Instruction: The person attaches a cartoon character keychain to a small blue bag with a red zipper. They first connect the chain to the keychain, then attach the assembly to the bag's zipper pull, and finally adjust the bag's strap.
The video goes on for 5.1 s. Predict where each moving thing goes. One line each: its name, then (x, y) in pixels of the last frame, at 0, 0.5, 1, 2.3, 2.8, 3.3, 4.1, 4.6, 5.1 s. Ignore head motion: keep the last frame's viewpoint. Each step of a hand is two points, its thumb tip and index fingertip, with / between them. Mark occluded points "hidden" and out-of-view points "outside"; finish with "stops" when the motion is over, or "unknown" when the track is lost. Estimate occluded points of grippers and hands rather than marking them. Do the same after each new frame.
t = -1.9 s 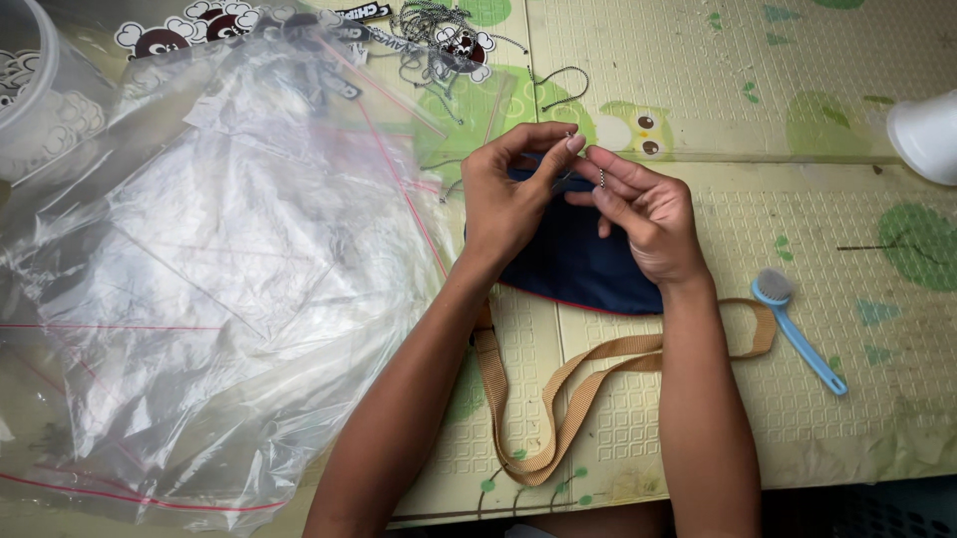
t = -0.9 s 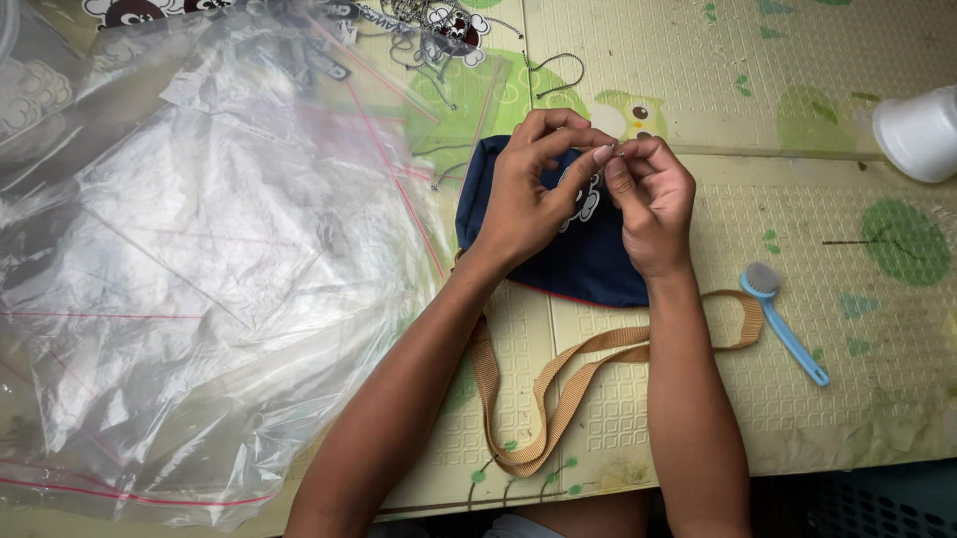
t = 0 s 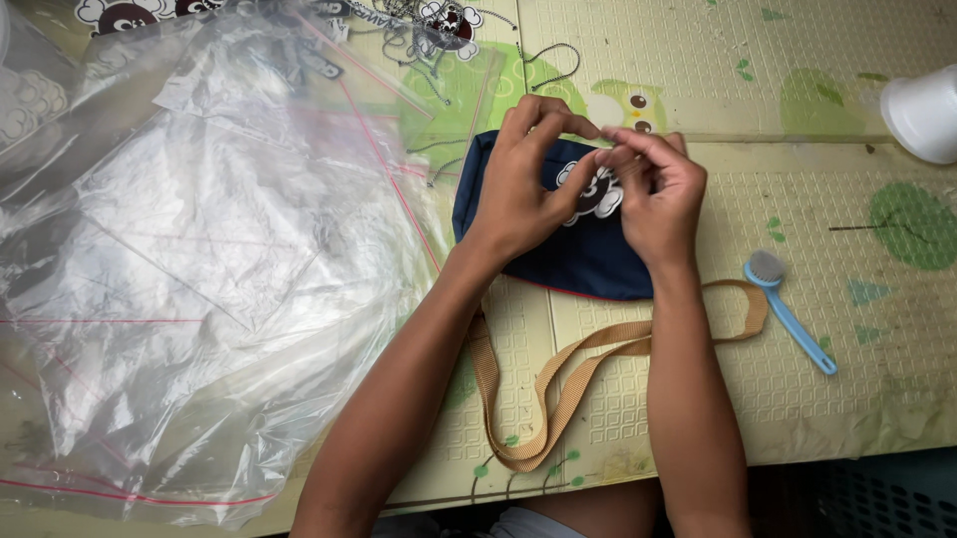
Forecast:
navy blue bag with red zippers and tan strap: (565, 236) (600, 213) (718, 267) (611, 264) (600, 286) (607, 277) (603, 312) (607, 310) (608, 318)
cartoon skull keychain tag with chain: (592, 190) (791, 184) hidden (628, 345) (633, 366) (618, 382) (564, 411) (570, 429) (615, 423)
left hand: (602, 166)/(597, 141) (571, 246)/(591, 228) (631, 237)/(633, 218) (538, 322)/(554, 304) (534, 338)/(535, 329) (532, 325)/(539, 323) (536, 370)/(558, 357) (554, 380)/(556, 386) (544, 376)/(560, 351)
right hand: (614, 145)/(617, 128) (885, 145)/(865, 134) unknown

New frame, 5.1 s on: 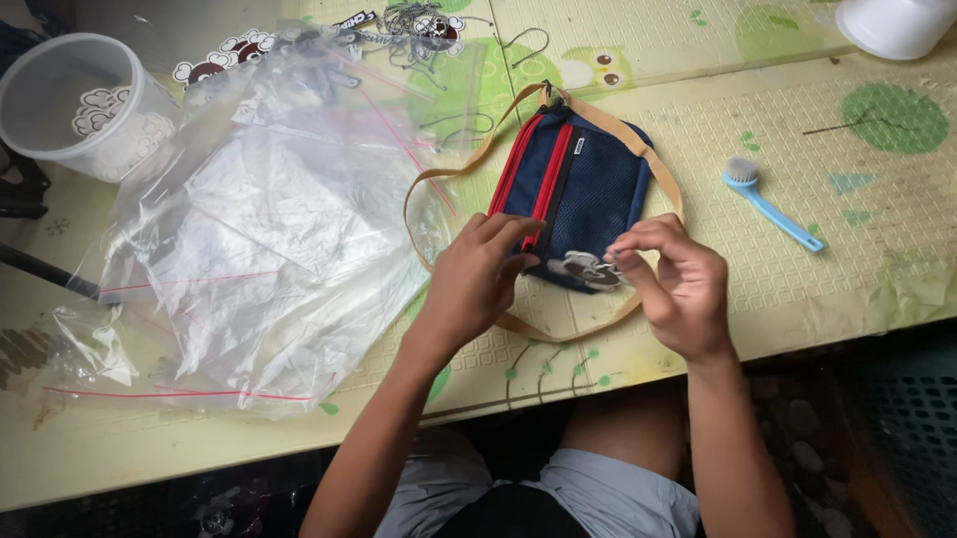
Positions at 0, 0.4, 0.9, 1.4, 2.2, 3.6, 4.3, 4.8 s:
cartoon skull keychain tag with chain: (589, 269) (618, 275) (583, 287) (559, 289) (558, 289) (565, 291) (560, 286) (556, 284)
left hand: (534, 256)/(543, 233) (525, 280)/(527, 254) (514, 239)/(516, 237) (508, 236)/(506, 236) (509, 238)/(513, 233) (521, 245)/(515, 235) stops
right hand: (614, 250)/(608, 252) (612, 220)/(609, 215) (539, 248)/(542, 253) (517, 245)/(518, 239) (521, 243)/(524, 238) (531, 243)/(531, 232) stops

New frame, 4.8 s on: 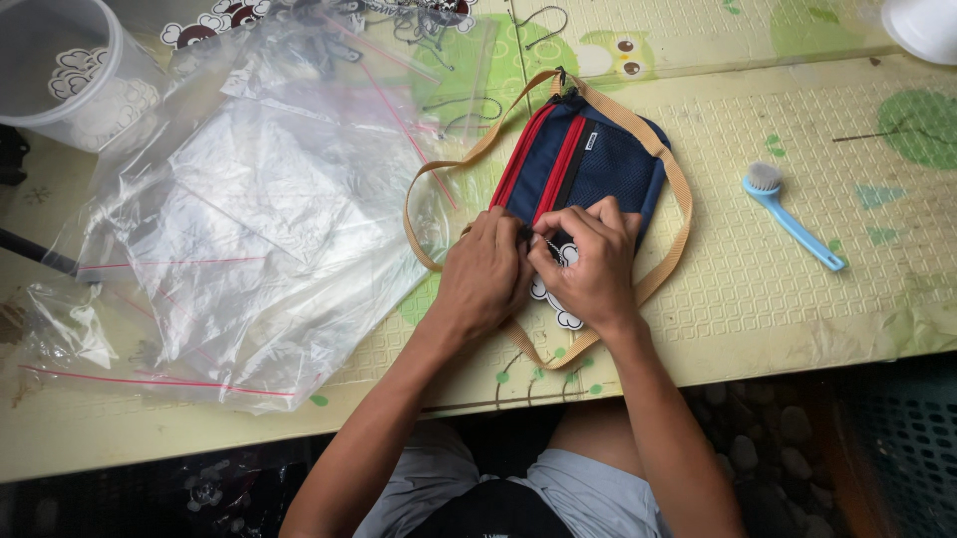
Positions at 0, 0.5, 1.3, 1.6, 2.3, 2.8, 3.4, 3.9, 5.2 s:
cartoon skull keychain tag with chain: (558, 290) (562, 292) (565, 296) (561, 297) (550, 291) (573, 296) (515, 266) (526, 193) (536, 201)
left hand: (527, 249)/(518, 236) (528, 233)/(528, 219) (527, 235)/(536, 231) (516, 230)/(523, 228) (523, 242)/(532, 233) (531, 264)/(557, 261) (540, 269)/(544, 261) (560, 228)/(530, 218) (545, 231)/(539, 218)
right hand: (536, 242)/(538, 237) (535, 233)/(534, 224) (534, 238)/(537, 234) (535, 249)/(532, 235) (536, 232)/(528, 228) (547, 236)/(535, 232) (559, 244)/(556, 235) (567, 244)/(565, 239) (554, 232)/(555, 231)

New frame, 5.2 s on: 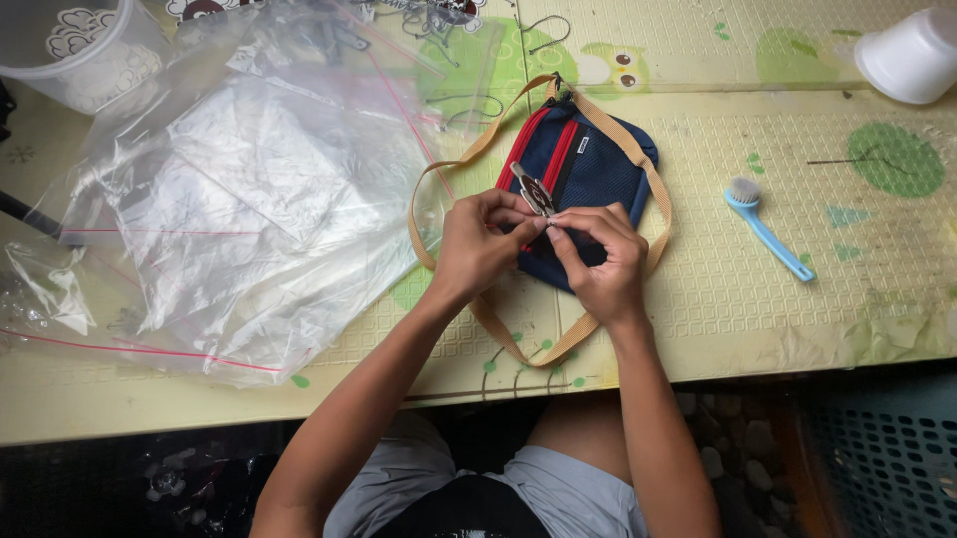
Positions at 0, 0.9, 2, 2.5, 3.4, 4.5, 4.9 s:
cartoon skull keychain tag with chain: (534, 194) (526, 202) (556, 191) (518, 201) (519, 192) stops
left hand: (540, 225)/(535, 212) (527, 230)/(515, 203) (541, 241)/(541, 220) (518, 236)/(525, 228) (523, 227)/(524, 212) (521, 237)/(520, 214) (521, 230)/(508, 209)
right hand: (550, 224)/(551, 222) (545, 234)/(543, 233) (549, 227)/(551, 222) (543, 232)/(545, 228) (537, 243)/(532, 240) stops

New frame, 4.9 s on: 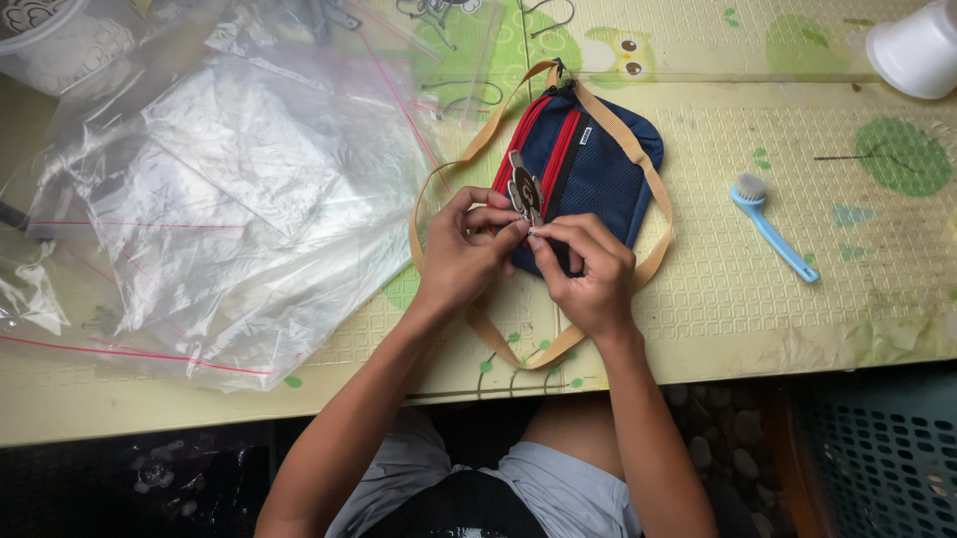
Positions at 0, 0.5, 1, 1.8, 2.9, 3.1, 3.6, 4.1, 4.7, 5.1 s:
cartoon skull keychain tag with chain: (525, 191) (501, 181) (509, 176) (522, 198) (528, 190) (527, 188) (525, 197) stops
left hand: (522, 227)/(507, 205) (508, 208)/(496, 195) (504, 214)/(512, 200) (512, 229)/(500, 180) (513, 226)/(485, 191) (513, 225)/(480, 203) (520, 231)/(521, 226) stops
right hand: (536, 235)/(534, 233) (520, 219)/(519, 213) (526, 221)/(523, 212) (532, 226)/(524, 228) (528, 224)/(523, 220) (530, 224)/(530, 221) (533, 222)/(531, 221) (531, 224)/(531, 218) stops

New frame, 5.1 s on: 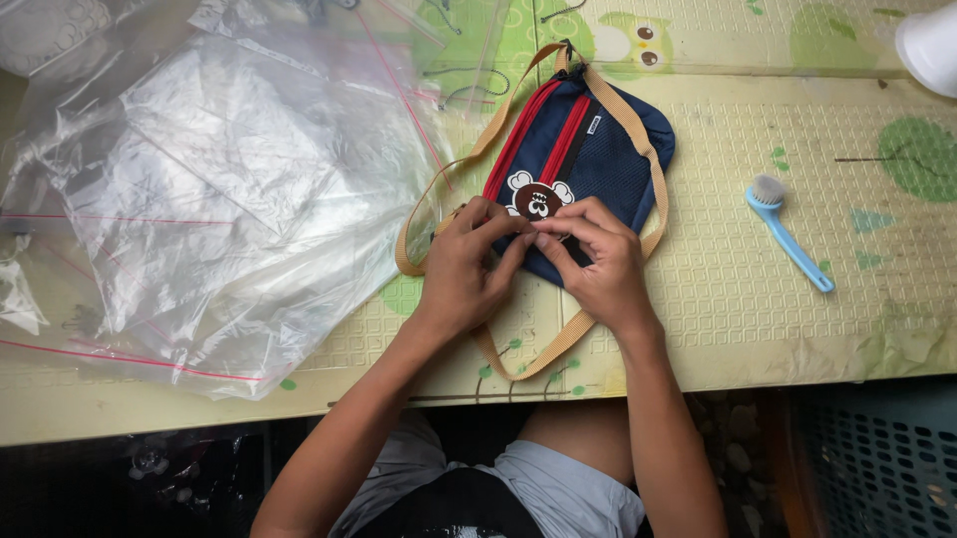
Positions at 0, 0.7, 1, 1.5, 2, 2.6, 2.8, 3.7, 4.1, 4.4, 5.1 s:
left hand: (528, 234)/(531, 231) (525, 234)/(528, 233) (530, 238)/(532, 233) (522, 243)/(533, 239) (529, 238)/(529, 235) (516, 234)/(517, 232) (511, 234)/(509, 234) (511, 237)/(507, 238) (523, 237)/(513, 222) (537, 251)/(522, 237) (521, 236)/(512, 238)
right hand: (537, 235)/(531, 225) (544, 235)/(538, 234) (543, 233)/(538, 236) (537, 230)/(535, 236) (539, 226)/(537, 233) (537, 225)/(526, 219) (537, 226)/(526, 223) (544, 222)/(548, 228) (569, 209)/(573, 194) (545, 218)/(572, 174) (554, 240)/(565, 166)

